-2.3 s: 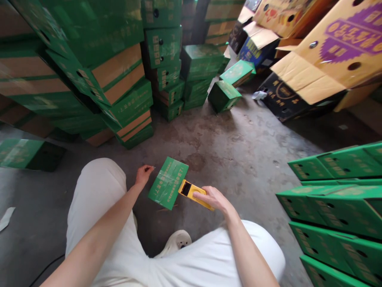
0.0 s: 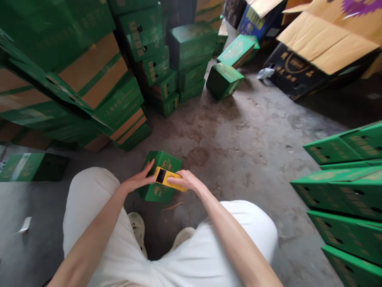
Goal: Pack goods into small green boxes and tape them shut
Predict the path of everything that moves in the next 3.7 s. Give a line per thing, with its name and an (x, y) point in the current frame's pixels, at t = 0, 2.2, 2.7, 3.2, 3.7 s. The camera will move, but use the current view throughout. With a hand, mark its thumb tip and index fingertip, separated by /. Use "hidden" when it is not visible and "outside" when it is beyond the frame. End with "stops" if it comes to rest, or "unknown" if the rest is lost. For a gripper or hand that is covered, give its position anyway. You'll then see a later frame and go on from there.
small green cardboard box: (160, 176) (156, 177) (155, 177) (169, 188) (157, 180)
yellow tape dispenser: (169, 179) (194, 193) (183, 186) (197, 198) (171, 186)
left hand: (157, 177)/(153, 162) (152, 168)/(151, 168) (153, 168)/(151, 172) (163, 174)/(163, 177) (157, 164)/(150, 163)
right hand: (168, 180)/(175, 183) (192, 193)/(201, 198) (177, 184)/(186, 186) (192, 195)/(205, 203) (168, 184)/(177, 191)

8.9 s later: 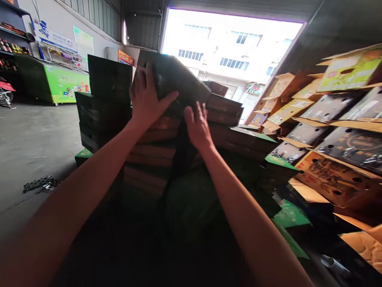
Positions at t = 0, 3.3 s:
left hand: (168, 91)/(144, 67) (204, 221)/(195, 204)
right hand: (188, 107)/(194, 96) (239, 162)/(241, 157)

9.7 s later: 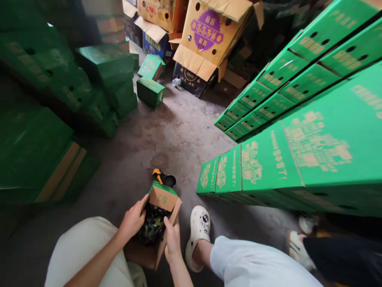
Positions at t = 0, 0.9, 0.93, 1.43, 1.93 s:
small green box with dark wrapped goods: (153, 226) (150, 219) (150, 219) (150, 214) (150, 216)
left hand: (142, 210)/(147, 195) (127, 225)/(119, 206) (127, 223)/(118, 205) (140, 210)/(134, 205) (140, 210)/(129, 194)

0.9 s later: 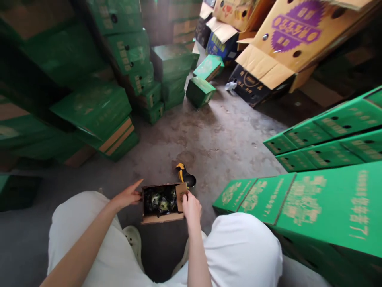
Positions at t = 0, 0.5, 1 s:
left hand: (145, 195)/(143, 178) (157, 191)/(153, 186) (158, 191)/(153, 174)
right hand: (185, 193)/(185, 192) (177, 191)/(186, 188) (176, 193)/(189, 189)

